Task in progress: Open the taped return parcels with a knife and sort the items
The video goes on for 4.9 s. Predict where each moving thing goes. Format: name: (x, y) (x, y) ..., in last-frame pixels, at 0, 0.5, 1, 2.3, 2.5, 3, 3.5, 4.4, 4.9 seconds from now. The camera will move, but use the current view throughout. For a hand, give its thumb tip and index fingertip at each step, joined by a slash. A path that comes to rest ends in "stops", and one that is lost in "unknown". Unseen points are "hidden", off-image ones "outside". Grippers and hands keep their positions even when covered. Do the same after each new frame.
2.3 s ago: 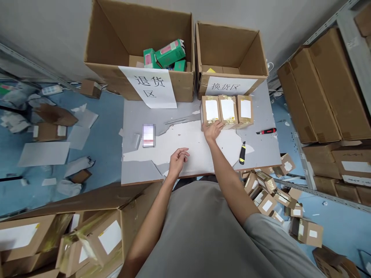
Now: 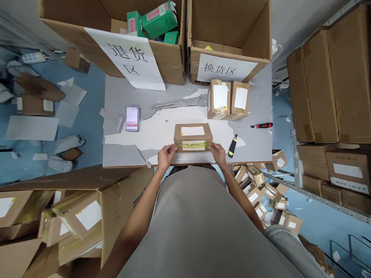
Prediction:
taped cardboard parcel with white labels: (193, 137) (192, 142) (193, 139) (207, 142) (200, 141) (183, 141) (174, 139) (191, 140) (205, 146)
left hand: (176, 148)/(175, 145) (171, 147)/(171, 144) (177, 147)/(176, 143) (207, 161)/(207, 151) (192, 153)/(187, 145) (165, 148)/(160, 146) (164, 149)/(159, 149) (176, 139)/(174, 138) (200, 155)/(202, 149)
right hand: (208, 146)/(208, 143) (213, 146)/(211, 143) (207, 146)/(207, 142) (220, 146)/(219, 148) (215, 147)/(214, 147) (189, 155)/(189, 149) (177, 160)/(171, 152) (206, 139)/(210, 139) (220, 146)/(222, 147)

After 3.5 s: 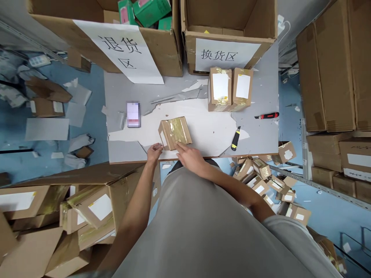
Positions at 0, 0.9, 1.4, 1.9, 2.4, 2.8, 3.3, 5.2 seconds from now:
taped cardboard parcel with white labels: (174, 134) (192, 133) (206, 139) (194, 139) (180, 139) (192, 139) (191, 138) (187, 140)
taped cardboard parcel with white labels: (220, 89) (220, 89) (220, 89) (220, 89) (220, 89) (220, 89) (219, 87) (202, 81)
taped cardboard parcel with white labels: (242, 90) (242, 90) (242, 90) (242, 90) (242, 90) (242, 90) (241, 88) (224, 82)
black and yellow utility knife: (235, 139) (235, 139) (235, 139) (235, 139) (235, 139) (235, 139) (235, 139) (203, 128)
left hand: (166, 144)/(161, 143) (177, 133)/(174, 132) (200, 148)/(202, 143) (180, 137)/(177, 140) (161, 134)/(159, 137) (177, 134)/(172, 128) (216, 103)/(212, 98) (171, 145)/(172, 138)
right hand: (178, 154)/(171, 146) (207, 132)/(211, 132) (222, 138)/(224, 140) (210, 138)/(212, 139) (181, 148)/(183, 135) (213, 135)/(214, 133) (238, 100)/(241, 99) (201, 129)/(202, 131)

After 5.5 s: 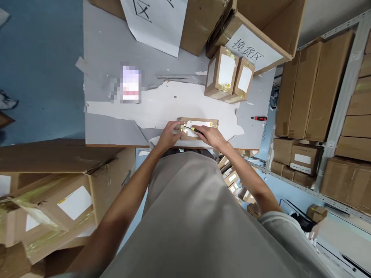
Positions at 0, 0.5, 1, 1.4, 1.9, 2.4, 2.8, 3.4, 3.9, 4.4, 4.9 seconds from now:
taped cardboard parcel with white labels: (198, 129) (198, 129) (197, 128) (197, 127) (197, 128) (196, 128) (195, 129) (191, 128) (193, 127) (207, 127) (209, 127)
black and yellow utility knife: (198, 132) (195, 130) (197, 129) (197, 127) (195, 127) (229, 130) (229, 131) (230, 129) (226, 127) (230, 127) (205, 133)
left hand: (183, 132)/(184, 124) (184, 132)/(185, 123) (184, 132)/(185, 123) (184, 132)/(184, 123) (184, 131)/(183, 123) (183, 130)/(181, 122) (184, 130)/(181, 122) (181, 129)/(176, 122) (174, 127)/(168, 121) (197, 119)/(195, 115) (206, 119)/(200, 116)
right hand: (195, 132)/(192, 126) (194, 132)/(192, 127) (196, 130)/(192, 126) (195, 129)/(192, 126) (198, 128)/(192, 127) (228, 130)/(221, 131) (228, 132)/(221, 131) (223, 131)/(223, 134) (216, 129)/(216, 134) (223, 127)/(221, 129) (206, 142)/(205, 130)

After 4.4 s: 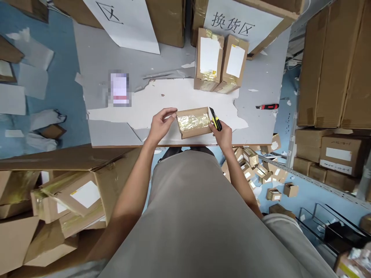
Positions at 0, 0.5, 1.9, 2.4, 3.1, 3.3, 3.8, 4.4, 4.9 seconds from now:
black and yellow utility knife: (216, 120) (184, 131) (180, 128) (184, 141) (213, 131) (216, 127) (213, 128) stops
left hand: (176, 115)/(176, 111) (185, 115)/(181, 112) (183, 114)/(179, 112) (181, 115)/(179, 114) (183, 123)/(176, 112) (182, 130)/(179, 115) (182, 124)/(178, 107) (203, 129)/(205, 116) (203, 131)/(208, 116)
right hand: (209, 121)/(211, 123) (187, 139)/(187, 126) (184, 135)/(182, 121) (187, 148)/(184, 133) (213, 135)/(214, 126) (210, 130)/(213, 127) (212, 131)/(211, 127) (214, 133)/(212, 124) (212, 133)/(213, 121)

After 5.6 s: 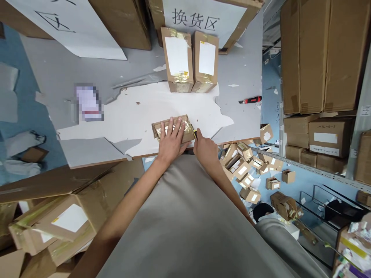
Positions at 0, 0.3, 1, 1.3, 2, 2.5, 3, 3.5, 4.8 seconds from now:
taped cardboard parcel with white labels: (173, 130) (173, 131) (176, 131) (177, 131) (175, 130) (167, 130) (157, 134) (172, 132) (174, 132)
left hand: (190, 142)/(187, 121) (187, 141)/(187, 122) (187, 142)/(191, 123) (188, 141)/(192, 122) (187, 141)/(188, 121) (183, 143)/(178, 122) (156, 147)/(142, 134) (156, 140)/(154, 137) (168, 150)/(155, 125)
right hand: (197, 141)/(198, 129) (196, 139)/(196, 125) (196, 138)/(197, 129) (198, 137)/(198, 133) (199, 140)/(199, 130) (199, 141)/(196, 137) (181, 123)/(182, 130) unknown

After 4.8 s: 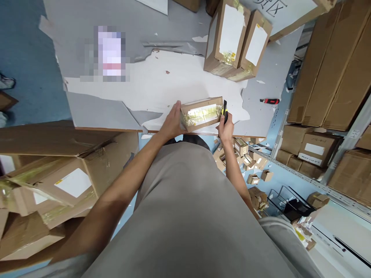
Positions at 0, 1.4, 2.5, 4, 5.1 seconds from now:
taped cardboard parcel with white labels: (202, 114) (209, 108) (209, 110) (208, 113) (190, 112)
black and yellow utility knife: (225, 113) (228, 122) (229, 118) (228, 122) (213, 116)
left hand: (192, 131)/(182, 102) (225, 122)/(220, 100) (222, 124)/(222, 105) (220, 126)/(220, 109) (187, 121)/(176, 109)
right hand: (222, 115)/(222, 110) (228, 125)/(227, 114) (234, 125)/(229, 112) (229, 128)/(229, 116) (212, 108)/(208, 114)

